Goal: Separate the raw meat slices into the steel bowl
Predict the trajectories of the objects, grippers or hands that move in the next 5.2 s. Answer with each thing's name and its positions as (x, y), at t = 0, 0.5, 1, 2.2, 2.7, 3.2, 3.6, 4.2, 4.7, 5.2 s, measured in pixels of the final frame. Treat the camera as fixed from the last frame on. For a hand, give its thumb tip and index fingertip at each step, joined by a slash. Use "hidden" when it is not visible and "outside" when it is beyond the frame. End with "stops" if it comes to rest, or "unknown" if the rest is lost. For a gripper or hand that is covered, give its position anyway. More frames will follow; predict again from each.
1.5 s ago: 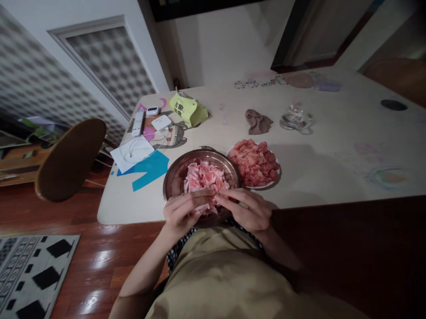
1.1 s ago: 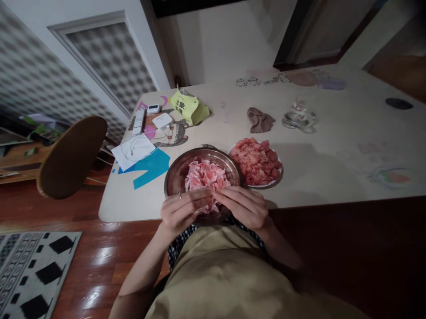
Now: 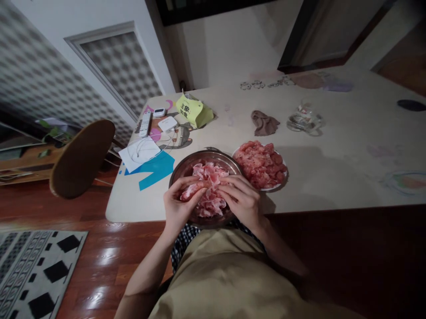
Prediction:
raw meat slice: (203, 187) (210, 188) (216, 191) (219, 195) (216, 193) (218, 195) (216, 192) (213, 190) (215, 191) (216, 188)
left hand: (206, 189)/(199, 181) (211, 191)/(207, 183) (214, 199)/(213, 185) (215, 203)/(213, 197) (215, 201)/(210, 193) (212, 201)/(211, 197) (208, 196)/(206, 189) (212, 196)/(211, 186) (212, 197)/(202, 175) (207, 194)/(200, 179)
right hand: (221, 189)/(215, 189) (223, 189)/(218, 186) (223, 190)/(220, 190) (225, 195)/(222, 199) (222, 196)/(221, 196) (224, 195)/(221, 200) (222, 196)/(220, 198) (221, 194)/(214, 182) (224, 191)/(218, 186) (227, 189)/(225, 180)

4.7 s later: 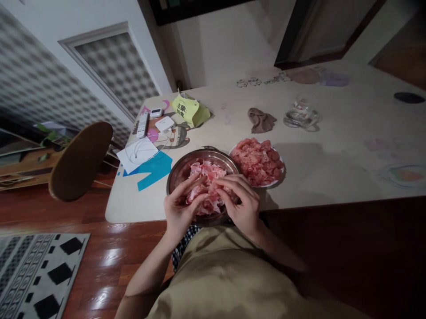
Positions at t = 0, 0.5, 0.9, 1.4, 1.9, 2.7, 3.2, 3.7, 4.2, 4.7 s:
raw meat slice: (211, 189) (213, 186) (212, 186) (240, 168) (238, 166) (262, 153) (266, 155) stops
left hand: (209, 195)/(198, 174) (204, 192)/(197, 177) (207, 194)/(204, 180) (227, 176)/(235, 161) (234, 175)/(241, 161) (252, 160)/(267, 151) (258, 158)/(270, 153) (259, 157)/(267, 154) (259, 156)/(271, 151) (259, 153)/(269, 149)
right hand: (220, 188)/(213, 184) (223, 187)/(220, 178) (222, 189)/(220, 182) (246, 172)/(248, 168) (243, 167)/(244, 165) (266, 156)/(268, 152) (271, 156)/(271, 156) (273, 157)/(273, 160) (272, 155)/(271, 154) (283, 155)/(283, 156)

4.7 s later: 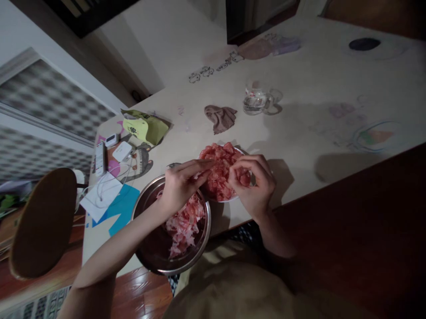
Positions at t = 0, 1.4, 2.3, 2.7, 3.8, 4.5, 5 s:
raw meat slice: hidden hidden hidden (150, 223) (155, 240) (160, 230) (153, 232)
left hand: (209, 172)/(217, 165) (187, 189)/(189, 171) (157, 223)/(145, 203) (154, 227)/(133, 206) (154, 238)/(153, 229) (155, 235)/(144, 221) (155, 236)/(137, 217)
right hand: (234, 168)/(233, 171) (222, 186)/(218, 190) (159, 229)/(150, 220) (164, 219)/(155, 221) (168, 231)/(151, 236) (175, 218)/(166, 222) (166, 226)/(150, 230)

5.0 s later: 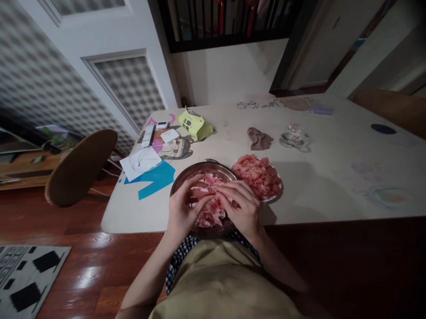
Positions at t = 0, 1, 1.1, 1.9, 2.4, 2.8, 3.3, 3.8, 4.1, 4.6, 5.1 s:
raw meat slice: (212, 192) (210, 198) (210, 198) (210, 199) (216, 205) (211, 200) (212, 204) (217, 211) (216, 202) (214, 196) (213, 195)
left hand: (212, 196)/(203, 177) (207, 196)/(210, 186) (211, 199)/(210, 190) (210, 199)/(211, 197) (207, 209)/(219, 203) (205, 203)/(212, 198) (204, 211)/(211, 207) (207, 223)/(219, 221) (209, 208)/(216, 203) (211, 201)/(214, 196) (209, 198)/(215, 189)
right hand: (220, 193)/(214, 188) (219, 199)/(213, 198) (221, 200)/(215, 199) (220, 201)/(214, 195) (220, 202)/(215, 203) (218, 205)/(212, 199) (219, 210)/(212, 203) (219, 215)/(214, 211) (223, 205)/(217, 202) (222, 200)/(216, 197) (217, 202)/(215, 194)

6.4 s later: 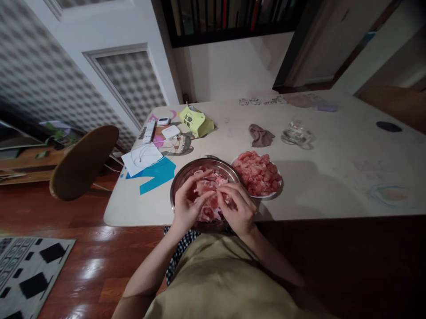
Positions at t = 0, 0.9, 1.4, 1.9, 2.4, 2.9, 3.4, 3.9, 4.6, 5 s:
raw meat slice: (210, 190) (207, 183) (211, 180) (213, 180) (216, 182) (215, 182) (215, 183) (214, 182) (208, 182) (206, 181)
left hand: (213, 191)/(208, 175) (211, 188)/(198, 174) (215, 191)/(202, 168) (215, 190)/(204, 168) (217, 192)/(209, 172) (210, 188)/(208, 173) (213, 191)/(213, 177) (214, 188)/(212, 177) (209, 187)/(209, 178) (204, 188)/(207, 177)
right hand: (220, 193)/(216, 190) (217, 196)/(213, 196) (219, 194)/(216, 194) (221, 192)/(219, 194) (228, 184)/(225, 183) (218, 188)/(223, 176) (222, 190)/(218, 185) (224, 184)/(220, 179) (229, 173)/(222, 169) (224, 183)/(213, 177)

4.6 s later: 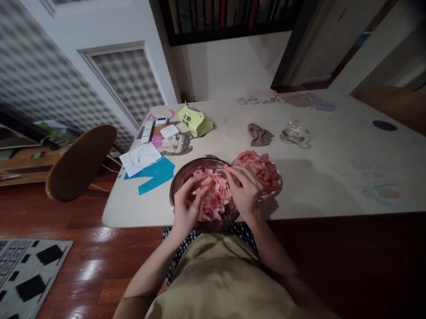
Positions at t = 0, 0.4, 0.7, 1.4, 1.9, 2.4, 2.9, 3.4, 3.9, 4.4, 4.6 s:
raw meat slice: (208, 182) (206, 181) (203, 184) (209, 183) (211, 183) (212, 188) (214, 192) (215, 197) (214, 197) (215, 195) (214, 192)
left hand: (209, 187)/(208, 178) (204, 188)/(207, 177) (201, 189)/(200, 179) (210, 188)/(203, 178) (209, 189)/(205, 182) (214, 193)/(213, 180) (213, 196)/(218, 186) (219, 200)/(220, 194) (218, 200)/(217, 194) (217, 197)/(216, 193) (218, 196)/(214, 188)
right hand: (229, 172)/(222, 168) (224, 182)/(213, 177) (212, 190)/(210, 181) (222, 187)/(219, 181) (220, 188)/(218, 179) (221, 191)/(214, 189) (220, 198)/(215, 192) (226, 202)/(218, 200) (229, 202)/(219, 201) (231, 199)/(220, 202) (227, 195)/(220, 198)

